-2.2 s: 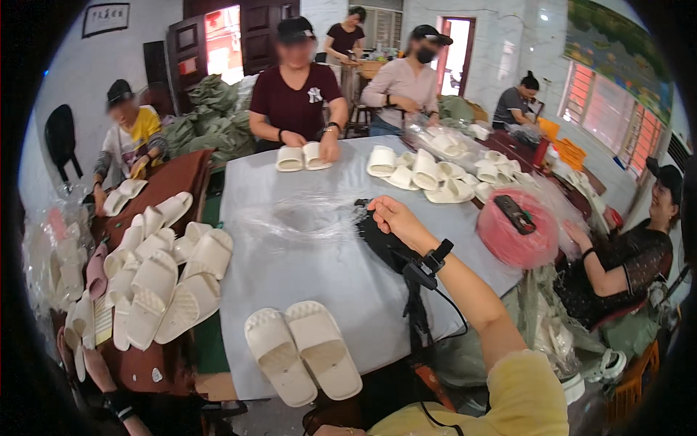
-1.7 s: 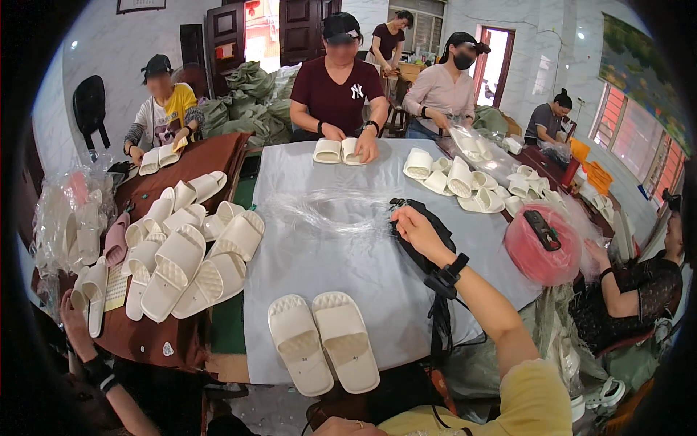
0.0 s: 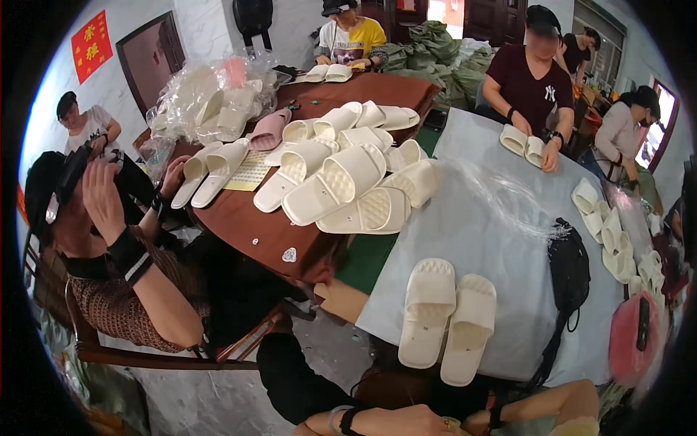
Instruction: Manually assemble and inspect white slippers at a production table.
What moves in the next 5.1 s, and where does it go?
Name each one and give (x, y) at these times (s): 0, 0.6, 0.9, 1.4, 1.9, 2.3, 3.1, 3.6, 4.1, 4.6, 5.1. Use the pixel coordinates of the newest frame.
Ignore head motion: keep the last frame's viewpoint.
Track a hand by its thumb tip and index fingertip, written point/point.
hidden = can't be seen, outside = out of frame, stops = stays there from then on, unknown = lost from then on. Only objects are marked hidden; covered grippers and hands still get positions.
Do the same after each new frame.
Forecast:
thin clear plastic tie: hidden hidden hidden hidden hidden hidden (432, 364) (459, 345) (443, 347) (443, 352) (458, 313)
left hand: outside (432, 388)/(431, 381) (428, 351)/(423, 348) (442, 358)/(439, 354) (436, 361)/(431, 359) (435, 368)/(427, 363) (433, 367)/(428, 360) (446, 336)/(455, 344) (444, 338)/(447, 324) (448, 346)/(447, 339) (446, 344)/(442, 339)
right hand: (472, 430)/(465, 431) (452, 399)/(444, 398) (430, 429)/(427, 426) outside outside outside outside (466, 347)/(461, 331) (442, 361)/(431, 365) (451, 357)/(440, 364) (469, 305)/(467, 297)

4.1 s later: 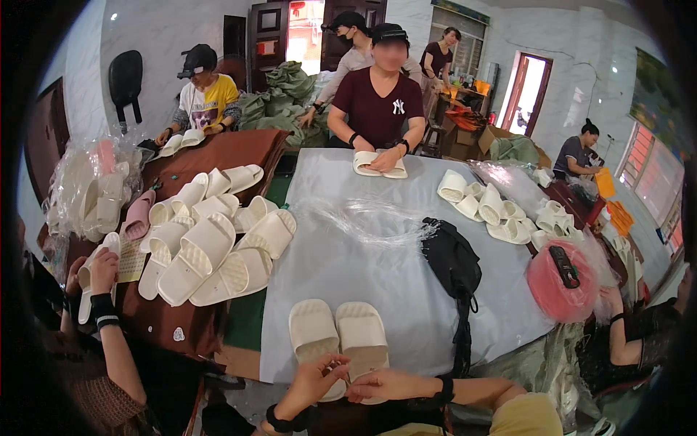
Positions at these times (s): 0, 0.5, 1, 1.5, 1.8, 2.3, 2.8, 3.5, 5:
white slipper (right foot): (364, 344) (364, 344) (362, 361) (356, 367) (356, 366) (355, 370) (356, 367) stops
thin clear plastic tie: (348, 376) (352, 381) (352, 342) (352, 348) (351, 347) (356, 351) (356, 351) (356, 332) (322, 362)
left hand: (345, 369)/(343, 356) (353, 374)/(350, 368) (353, 372)/(349, 368) (358, 373)/(355, 368) (360, 374)/(355, 368) (361, 374)/(357, 368) (362, 372)/(360, 367) (331, 359)/(336, 359) (345, 383)/(320, 348)
right hand: (353, 388)/(347, 395) (359, 382)/(356, 391) (358, 332)/(356, 325) (354, 342)/(351, 341) (357, 343)/(354, 335) (360, 343)/(356, 340) (360, 343)/(356, 339) (389, 287)/(385, 290) (326, 366)/(323, 361)

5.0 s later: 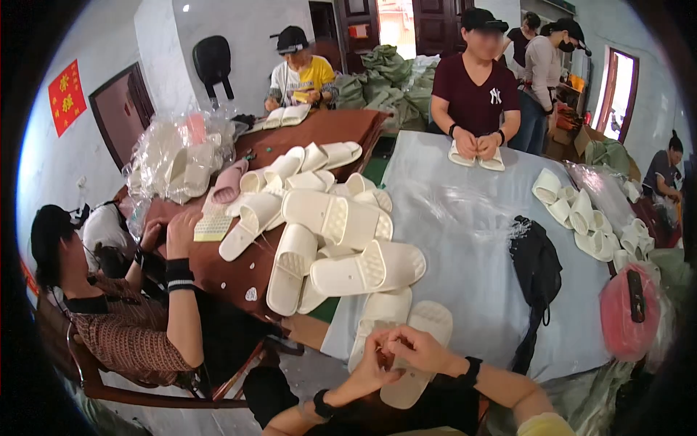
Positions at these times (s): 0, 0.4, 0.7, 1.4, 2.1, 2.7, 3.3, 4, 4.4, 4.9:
white slipper: (332, 217) (332, 217) (361, 220) (371, 173) (390, 160) (390, 160) hidden hidden hidden hidden
white slipper: (368, 269) (368, 269) (368, 268) (399, 206) (407, 199) stops
white slipper: (292, 268) (292, 268) (292, 268) (292, 268) (291, 261) (294, 157) (381, 157) (355, 184) stops
white slipper: hidden hidden hidden (348, 267) (338, 261) (360, 168) (421, 211) (428, 222) stops
thin clear plastic tie: (387, 344) (401, 325) (399, 326) (396, 331) (402, 329) (399, 327) (401, 331) (435, 317) (414, 316) (384, 317)
left hand: (402, 370)/(389, 331) (353, 279)/(335, 232) (380, 247)/(356, 213) (360, 189)/(351, 167) (325, 256)/(308, 248) (320, 150)/(324, 145) (388, 188)/(384, 182) (386, 324)/(389, 308) (383, 335)/(391, 327) (380, 353)/(384, 350)
right hand: (390, 349)/(388, 344) (407, 323)/(404, 327) (403, 323)/(399, 326) (400, 327)/(396, 330) (405, 324)/(402, 327) (403, 324)/(398, 327) (403, 328)/(400, 332) (447, 306)/(444, 306) (447, 305)/(439, 311) (399, 288)/(396, 292)

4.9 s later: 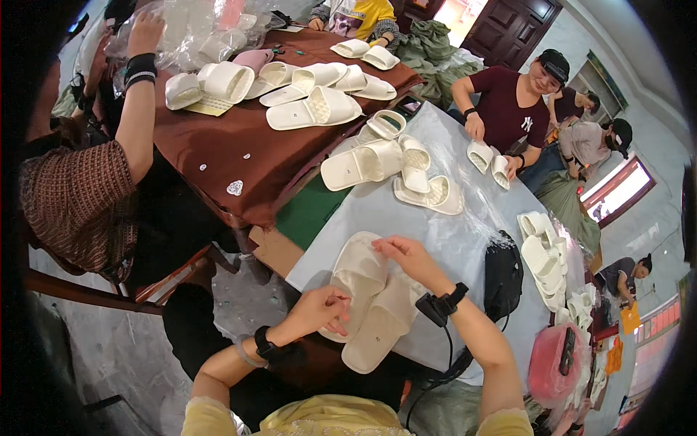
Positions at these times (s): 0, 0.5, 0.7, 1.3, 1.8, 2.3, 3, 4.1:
white slipper (left foot): (355, 279) (344, 291) (346, 287) (347, 286) (343, 282) stops
thin clear plastic tie: (362, 267) (356, 281) (360, 281) (362, 277) (378, 274) (393, 270) (382, 270) (380, 276)
left hand: (346, 304)/(348, 301) (348, 296)/(353, 294) (350, 291)/(355, 291) (354, 295)/(359, 288) (356, 317)/(353, 295) (384, 277)/(384, 269) (372, 274)/(379, 265) (373, 273)/(374, 270)
right hand: (388, 243)/(380, 246) (367, 270)/(361, 272) (368, 268)/(361, 272) (372, 262)/(368, 262) (396, 254)/(393, 244) (399, 278)/(396, 266) (386, 285)/(384, 273) (384, 286)/(381, 280)

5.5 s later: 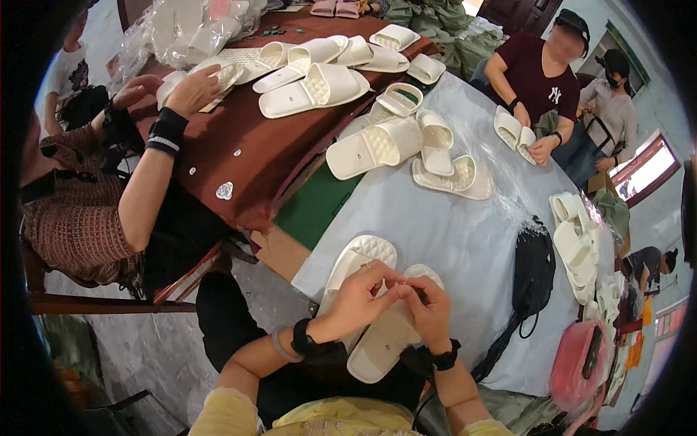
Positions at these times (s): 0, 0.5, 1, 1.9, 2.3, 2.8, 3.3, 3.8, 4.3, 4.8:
thin clear plastic tie: (401, 283) (399, 283) (416, 279) (402, 276) (393, 280) (393, 282) stops
left hand: (400, 288)/(401, 283) (393, 283)/(393, 278) (406, 282)/(405, 276) (396, 278)/(398, 276) stops
right hand: (405, 289)/(402, 283) (404, 291)/(401, 287) (419, 283)/(417, 281) (406, 285)/(402, 282) (397, 288)/(394, 283) (395, 288)/(393, 283) (397, 290)/(395, 280) (399, 289)/(399, 287) (402, 289)/(402, 288) (402, 291)/(404, 291)

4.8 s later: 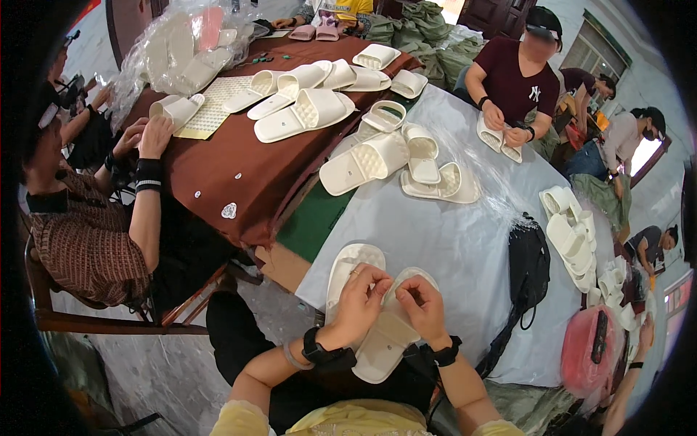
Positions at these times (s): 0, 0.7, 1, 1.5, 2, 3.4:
white slipper (left foot): (352, 288) (352, 288) (352, 288) (371, 315) (522, 285) (595, 294)
white slipper (right foot): (392, 328) (392, 328) (392, 328) (420, 324) (555, 304) (605, 305)
left hand: (389, 283)/(386, 281) (329, 241)/(337, 239) (340, 264)/(341, 248) (361, 328)/(374, 283) (358, 304)/(372, 278) (364, 332)/(376, 308)
right hand: (399, 292)/(401, 293) (418, 282)/(420, 271) (408, 341)/(406, 332) (373, 352)/(380, 323) (520, 300)/(536, 284) (370, 207)/(390, 178)

